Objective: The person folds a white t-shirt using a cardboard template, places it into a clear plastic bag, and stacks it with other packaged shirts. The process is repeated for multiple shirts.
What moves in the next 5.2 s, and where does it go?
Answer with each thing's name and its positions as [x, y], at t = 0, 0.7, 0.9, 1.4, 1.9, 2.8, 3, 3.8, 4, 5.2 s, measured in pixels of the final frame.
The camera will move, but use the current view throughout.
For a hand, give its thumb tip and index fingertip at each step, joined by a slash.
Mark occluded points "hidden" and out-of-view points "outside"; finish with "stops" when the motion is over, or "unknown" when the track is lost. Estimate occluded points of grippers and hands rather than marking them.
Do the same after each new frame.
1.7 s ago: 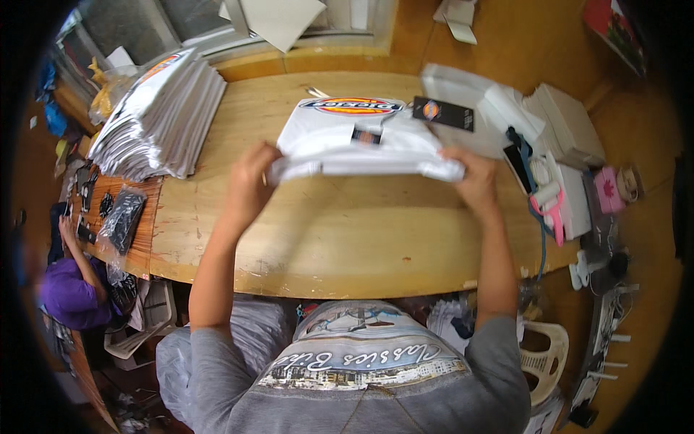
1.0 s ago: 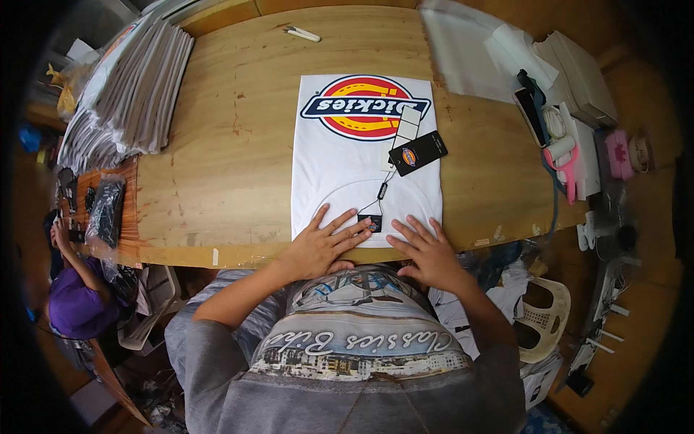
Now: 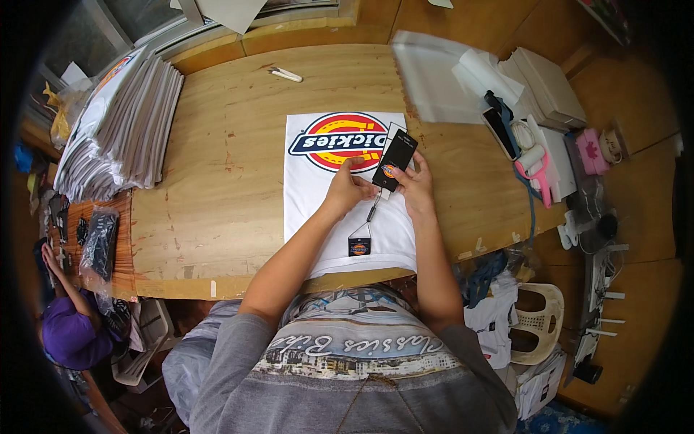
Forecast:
black and white hang tags: [395, 159] [371, 145] [355, 157] [355, 164] [357, 164] [354, 176] stops
left hand: [376, 189]/[363, 165] [371, 183]/[364, 178] [347, 182]/[346, 174] [351, 192]/[359, 176] [372, 213]/[360, 212] [364, 218]/[360, 213] [364, 218]/[360, 214] [365, 214]/[357, 212] [365, 213]/[356, 211] [347, 200]/[332, 184]
right hand: [392, 169]/[411, 151] [370, 163]/[381, 155] [384, 166]/[393, 152] [368, 282]/[362, 265] [366, 279]/[363, 265] [370, 216]/[370, 212] [371, 215]/[370, 210] [369, 222]/[368, 205] [368, 225]/[367, 204] [422, 210]/[420, 195]

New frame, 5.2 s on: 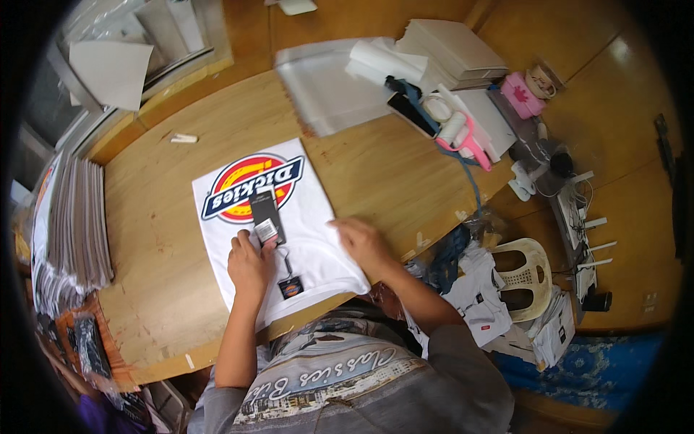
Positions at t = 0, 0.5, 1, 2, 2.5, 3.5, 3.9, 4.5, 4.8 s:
pink lint roller: [461, 137] [461, 137] [461, 137] [403, 113] [379, 109] [233, 104] stops
smartphone in beige case: [411, 115] [411, 115] [411, 115] [412, 115] [377, 104] [239, 88] hidden hidden hidden
roll of tape: [437, 107] [437, 107] [437, 107] [437, 112] [410, 102] [250, 83] stops
blue fabric strip: [432, 125] [432, 125] [432, 125] [424, 146] [417, 151] [298, 107] stops
stack of white tissue paper: [483, 122] [483, 122] [483, 122] [483, 122] [483, 122] [483, 122] [467, 124] stops
left hand: [270, 245]/[250, 234] [274, 245]/[246, 218] [272, 242]/[261, 234] [274, 240]/[262, 234] [274, 243]/[263, 236] [278, 249]/[263, 245] [273, 241]/[261, 236] stops
right hand: [345, 229]/[337, 215] [466, 103]/[467, 105] [453, 108]/[456, 110] [412, 134]/[421, 113] [388, 133]/[393, 107] [330, 104]/[329, 83] [480, 154]/[481, 160] [473, 133]/[471, 139] [478, 136]/[474, 141]

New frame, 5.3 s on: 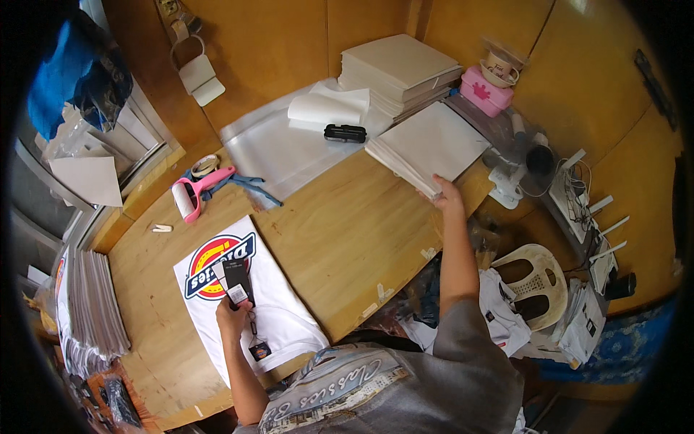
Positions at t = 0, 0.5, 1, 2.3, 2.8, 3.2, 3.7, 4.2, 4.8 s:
black and white hang tags: [235, 282] [235, 282] [234, 283] [210, 287] [208, 297] stops
pink lint roller: [196, 193] [196, 193] [196, 193] [196, 193] [196, 193] [196, 193] [196, 193] [196, 193] [191, 180]
blue fabric strip: [246, 183] [246, 183] [246, 183] [246, 183] [246, 183] [246, 183] [246, 183] [236, 175] [232, 172]
stack of white tissue paper: [428, 149] [407, 167] stops
white tissue paper sheet: hidden [412, 165] [411, 164] [204, 254] stops
left hand: [247, 303]/[238, 299] [251, 302]/[240, 298] [253, 303]/[241, 300] [220, 291]/[211, 285] [214, 308]/[196, 297] [220, 315]/[205, 298] [223, 318]/[206, 299] [226, 320]/[216, 292] [227, 322]/[215, 294]
right hand: [434, 173]/[430, 174] [418, 185]/[426, 187] [395, 191]/[399, 185] [260, 289]/[250, 285] [273, 290]/[257, 289] [268, 294]/[253, 293] [276, 291]/[258, 292] [246, 181]/[239, 179] [219, 181]/[215, 160]

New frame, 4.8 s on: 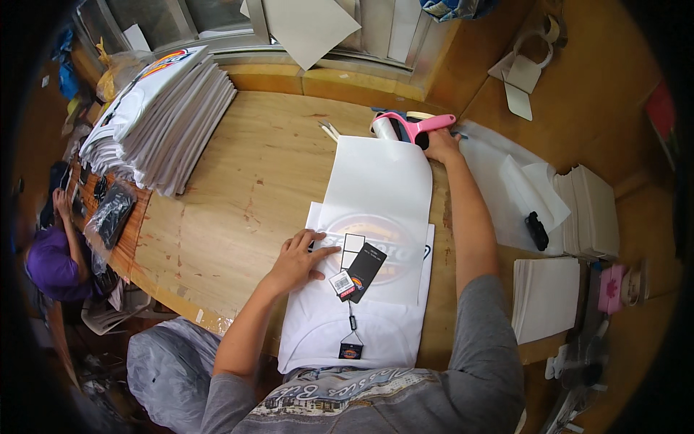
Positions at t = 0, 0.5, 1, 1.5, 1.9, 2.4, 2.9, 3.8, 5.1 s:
smartphone in beige case: [421, 137] [450, 140] [486, 154] [406, 211] [380, 273] [369, 284] stops
roll of tape: [421, 118] [462, 128] [502, 139] [483, 156] stops
white tissue paper sheet: [376, 212] [376, 212] [376, 212] [376, 212] [376, 212] [378, 203] [372, 208] [366, 243] [366, 233]
left hand: [320, 279]/[337, 249] [323, 276]/[339, 248] [318, 275]/[334, 247] [321, 269]/[337, 240] [321, 267]/[332, 240] [369, 223]/[373, 213] [346, 216]/[346, 200] [305, 281]/[309, 269] [280, 349]/[258, 311]
right hand: [418, 151]/[429, 129] [467, 131]/[469, 139] [516, 149]/[518, 142] [456, 232]/[459, 223] [419, 278]/[415, 278] [395, 233]/[389, 220] [398, 227]/[398, 212] [427, 290]/[418, 287] [480, 267]/[480, 265]

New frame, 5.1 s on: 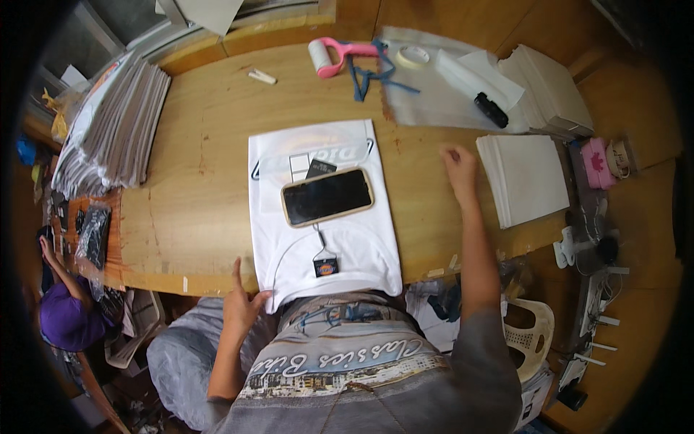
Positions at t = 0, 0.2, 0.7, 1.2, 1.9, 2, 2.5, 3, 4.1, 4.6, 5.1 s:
blue fabric strip: [374, 76] [378, 73] [396, 65] stops
clear plastic bag: hidden hidden [439, 84] [416, 102] [232, 101] [228, 93] [323, 60] [207, 81] [184, 32] [295, 75] [301, 75]
left hand: [266, 293]/[233, 260] [248, 288]/[217, 261] [252, 288]/[234, 264] [350, 108]/[360, 101] [149, 26]/[129, 9] [146, 26]/[125, 15] [145, 39]/[150, 35] [183, 15]/outside unknown
right hand: [438, 153]/[439, 153] [407, 96]/[412, 92] [471, 51]/[469, 56] [368, 137]/[371, 134] outside outside [497, 55]/[490, 54] outside outside [372, 107]/[371, 105] [377, 125]/[379, 123]

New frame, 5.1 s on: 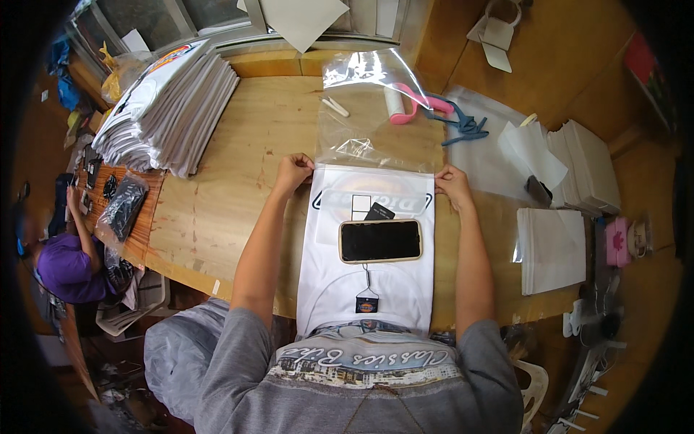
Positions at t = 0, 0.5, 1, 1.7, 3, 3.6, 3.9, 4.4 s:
white Dickies t-shirt: [369, 252] [369, 252] [369, 252] [369, 252] [349, 248] [392, 179] [377, 200] [377, 200]
black and white hang tags: [375, 212] [375, 212] [375, 212] [375, 212] [325, 283] hidden hidden hidden
smartphone in beige case: [381, 241] [377, 241] [478, 228] [482, 236] stops
white tissue paper sheet: [373, 194] [373, 194] [373, 194] [373, 194] [321, 301] hidden hidden hidden
clear plastic bag: [376, 114] [367, 151] [368, 154] [369, 193] [350, 252] [391, 190] [374, 210] [377, 208]
left hand: [309, 168]/[312, 167] [311, 200]/[309, 198] [313, 200]/[310, 199] [297, 250]/[297, 258] [357, 174]/[358, 152] [316, 230]/[329, 224] [305, 272]/[302, 253] [308, 268]/[305, 247]
right hand: [434, 179]/[437, 177] [395, 260]/[384, 222] [472, 243]/[487, 227] [433, 263]/[435, 264] [416, 249]/[417, 227] [471, 246]/[471, 241] [410, 284]/[407, 279] [313, 288]/[319, 282]

